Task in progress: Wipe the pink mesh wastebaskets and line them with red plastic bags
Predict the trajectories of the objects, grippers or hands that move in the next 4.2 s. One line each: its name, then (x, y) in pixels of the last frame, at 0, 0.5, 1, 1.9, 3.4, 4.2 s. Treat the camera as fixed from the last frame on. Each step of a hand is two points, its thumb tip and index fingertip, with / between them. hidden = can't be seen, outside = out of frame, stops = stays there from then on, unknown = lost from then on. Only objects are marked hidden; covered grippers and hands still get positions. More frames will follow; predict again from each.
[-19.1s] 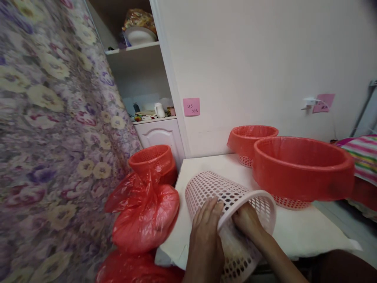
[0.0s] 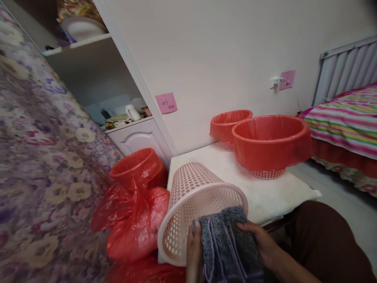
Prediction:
grey cleaning cloth: (230, 245) (227, 242) (226, 241) (228, 240) (229, 225) (226, 243)
left hand: (198, 219)/(198, 216) (208, 231)/(211, 225) (203, 226)/(205, 222) (217, 234)/(218, 224) (227, 239)/(220, 220) (224, 237)/(215, 226)
right hand: (237, 227)/(229, 224) (234, 231)/(229, 227) (237, 232)/(230, 229) (233, 240)/(230, 233) unknown

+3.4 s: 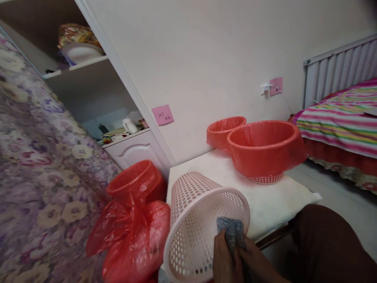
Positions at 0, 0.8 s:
grey cleaning cloth: (232, 237) (230, 258)
left hand: (230, 253)/(223, 233) (227, 252)/(217, 240)

